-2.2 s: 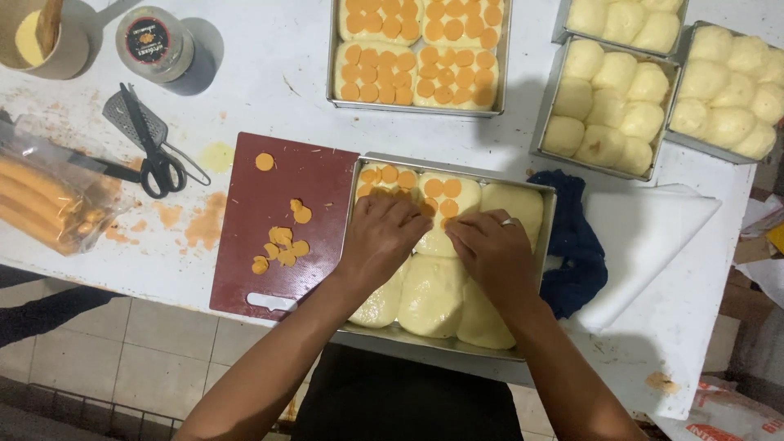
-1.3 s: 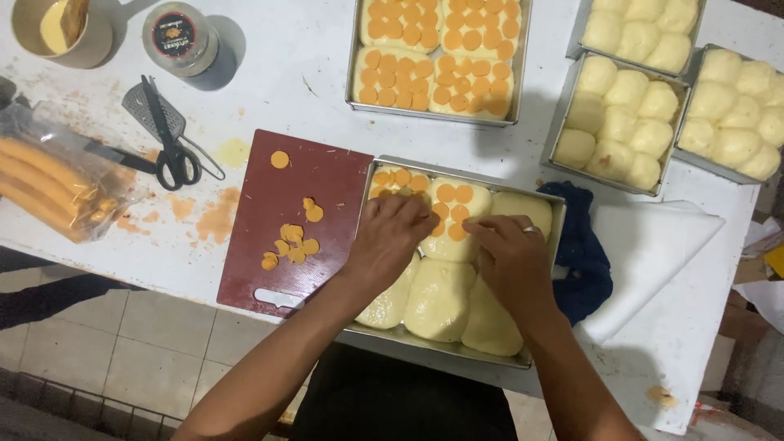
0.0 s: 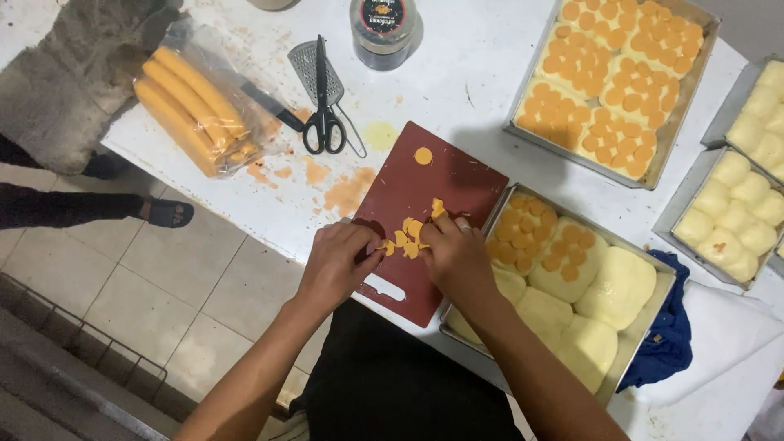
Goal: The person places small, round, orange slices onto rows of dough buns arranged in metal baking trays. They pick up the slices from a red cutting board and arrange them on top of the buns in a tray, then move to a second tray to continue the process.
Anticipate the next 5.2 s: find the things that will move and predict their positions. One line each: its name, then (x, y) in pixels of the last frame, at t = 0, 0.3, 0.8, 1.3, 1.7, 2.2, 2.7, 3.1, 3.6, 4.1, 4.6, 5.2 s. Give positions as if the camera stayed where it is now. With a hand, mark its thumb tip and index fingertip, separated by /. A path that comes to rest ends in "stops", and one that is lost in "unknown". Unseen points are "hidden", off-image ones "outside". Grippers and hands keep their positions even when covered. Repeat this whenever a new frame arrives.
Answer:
round orange sausage slice: hidden hidden hidden (414, 242) (445, 259) (525, 309) (566, 314) (514, 309) (576, 311) (564, 294) (560, 286) (560, 286)
round orange sausage slice: hidden hidden hidden hidden hidden hidden hidden hidden hidden hidden (419, 235) (388, 221)
round orange sausage slice: hidden hidden (424, 241) (563, 290) (546, 281) (539, 279) stops
left hand: (380, 253)/(378, 245) (392, 234)/(397, 229) (382, 250)/(392, 242) (410, 254)/(413, 243) (445, 270)/(447, 256) (532, 319)/(543, 295) (438, 243)/(445, 254) (396, 257)/(396, 227) (398, 254)/(406, 238) (409, 248)/(404, 241) (420, 247)/(422, 240) (394, 227)/(388, 212)
right hand: (422, 251)/(426, 241) (424, 253)/(427, 245) (421, 257)/(418, 239) (560, 292)/(576, 274) (554, 286)/(564, 266) (518, 314)/(520, 300) (567, 322)/(562, 315) (520, 318)/(497, 317) (580, 316)/(565, 324) (570, 295)/(559, 311) (587, 295)/(575, 311) (428, 242)/(432, 240)

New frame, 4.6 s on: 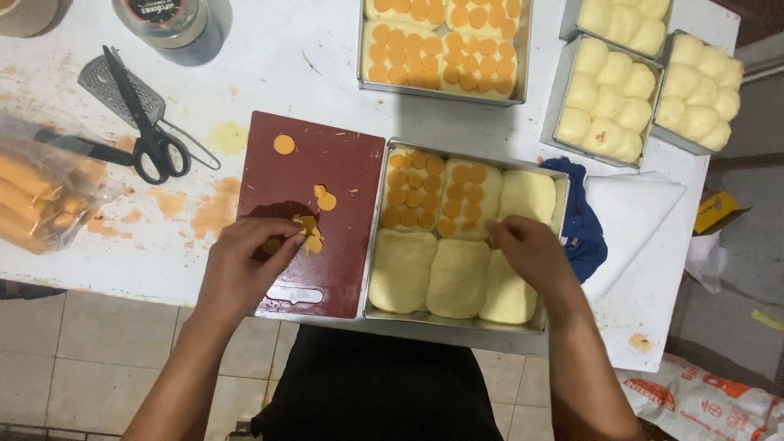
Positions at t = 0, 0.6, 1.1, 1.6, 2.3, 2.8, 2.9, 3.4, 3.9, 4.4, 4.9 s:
round orange sausage slice: (301, 229) (259, 227) (255, 234) (270, 229) (291, 269) (343, 285) (391, 276) (485, 257) (494, 176) (475, 170) hidden
left hand: (305, 241)/(304, 234) (263, 232)/(255, 218) (256, 238)/(250, 228) (274, 233)/(267, 225) (298, 273)/(290, 266) (354, 296)/(338, 280) (403, 291)/(379, 268) (501, 300)/(478, 236) (336, 288)/(327, 255) (313, 297)/(304, 267) (295, 295)/(286, 268)
right hand: (490, 226)/(487, 244) (320, 231)/(324, 227) (299, 243)/(312, 238) (477, 243)/(476, 234) (486, 232)/(480, 236) (535, 196)/(531, 192) (508, 247)/(509, 241) (495, 263)/(484, 247) (500, 168)/(491, 166) (499, 171)/(490, 168) (499, 174)/(495, 173)

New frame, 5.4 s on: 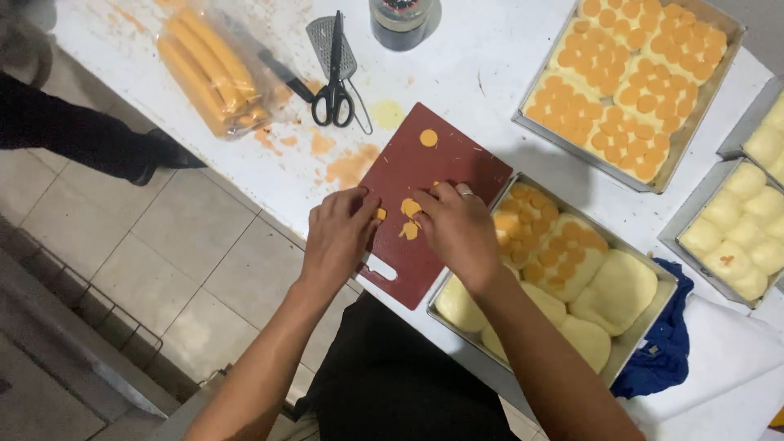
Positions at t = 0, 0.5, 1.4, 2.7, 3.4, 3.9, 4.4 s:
round orange sausage slice: (381, 214) (379, 210) (455, 234) (595, 297) (600, 284) hidden hidden
round orange sausage slice: (412, 208) (408, 207) (604, 258) hidden hidden hidden hidden
left hand: (377, 220)/(380, 205) (386, 216)/(380, 209) (461, 249)/(447, 227) (601, 305)/(599, 287) (460, 238)/(467, 228) (411, 213)/(415, 201) (394, 190)/(399, 181)
right hand: (421, 218)/(415, 200) (408, 229)/(406, 213) (595, 268)/(605, 255) (589, 303)/(591, 287) (600, 285)/(602, 279) (592, 280)/(600, 278) (435, 207)/(454, 198)

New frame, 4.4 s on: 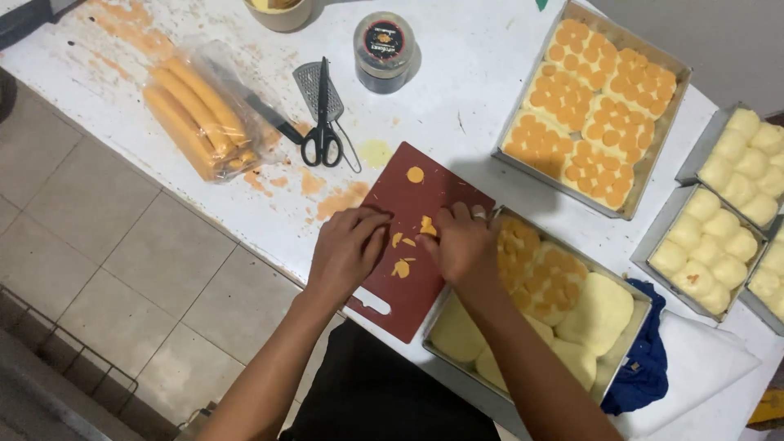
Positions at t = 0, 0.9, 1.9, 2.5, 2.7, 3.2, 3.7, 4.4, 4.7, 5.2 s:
round orange sausage slice: (415, 175) (415, 175) (415, 175) (415, 175) (415, 175) hidden hidden (626, 299) (614, 289) (601, 288)
round orange sausage slice: (402, 268) (402, 268) (402, 268) (402, 268) (402, 268) (375, 257) (343, 245) (415, 336) (444, 369) (441, 377)
round orange sausage slice: (430, 229) (568, 319) (569, 345) hidden hidden hidden hidden hidden hidden hidden
left hand: (387, 228)/(392, 218) (402, 221)/(414, 211) (354, 378)/(362, 360) (423, 254)/(431, 242) (398, 279)/(413, 259) (380, 273)/(376, 274) (345, 251)/(337, 247) (422, 344)/(417, 337) (454, 382)/(449, 369) (453, 387)/(445, 377)
right hand: (426, 240)/(444, 231) (560, 328)/(566, 317) (705, 366)/(705, 359) (605, 422)/(600, 412) (526, 341)/(520, 322) (411, 180)/(419, 176) (412, 200)/(400, 183) (633, 302)/(645, 282) (625, 292)/(632, 277) (612, 292)/(601, 274)

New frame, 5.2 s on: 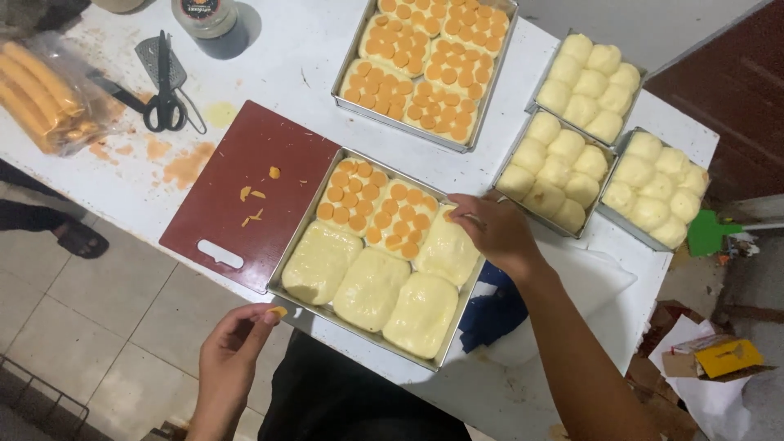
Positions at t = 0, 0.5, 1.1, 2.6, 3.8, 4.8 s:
round orange sausage slice: (277, 311) (367, 273) (398, 296) (446, 235) stops
left hand: (273, 312)/(274, 307) (363, 280)/(358, 258) (276, 236)/(286, 236) (235, 207)/(236, 204) (449, 240)/(454, 235) (258, 218)/(256, 198)
right hand: (458, 216)/(451, 202) (430, 256)/(429, 247) (400, 307)/(402, 294) (447, 235)/(447, 232) (560, 310)/(553, 297) (311, 209)/(303, 198)

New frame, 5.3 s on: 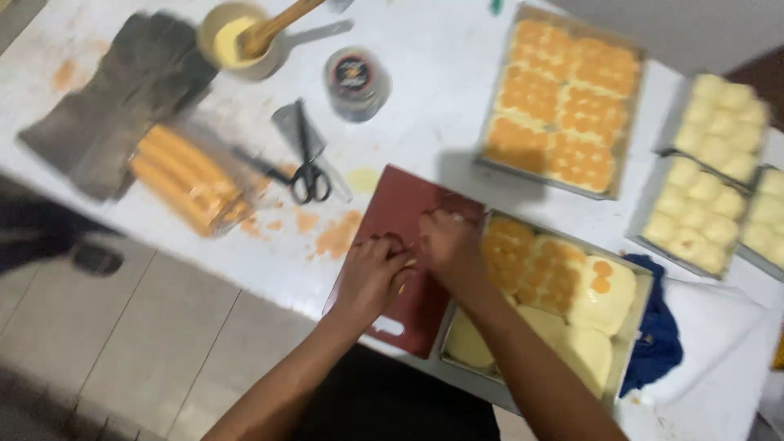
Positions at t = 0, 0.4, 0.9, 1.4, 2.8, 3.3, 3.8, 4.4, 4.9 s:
small orange sausage slice: (496, 261) (553, 281) (630, 306) (637, 319) (614, 312) (606, 305) (585, 304) stops
thin orange sausage scrap: hidden hidden hidden hidden (403, 276) hidden hidden (353, 265) (353, 271)
left hand: (414, 273)/(413, 256) (419, 278)/(414, 271) (416, 287)/(421, 276) (379, 284)/(377, 280) (400, 276)/(403, 272) (390, 270)/(387, 265) (385, 264)/(386, 260) (354, 257)/(350, 249) (349, 265)/(345, 258)
right hand: (419, 233)/(425, 234) (471, 273)/(477, 270) (631, 313)/(631, 309) (645, 326)/(647, 315) (613, 326)/(620, 312) (610, 314)/(610, 303) (623, 337)/(589, 297) (392, 279)/(398, 271) (435, 304)/(442, 302)

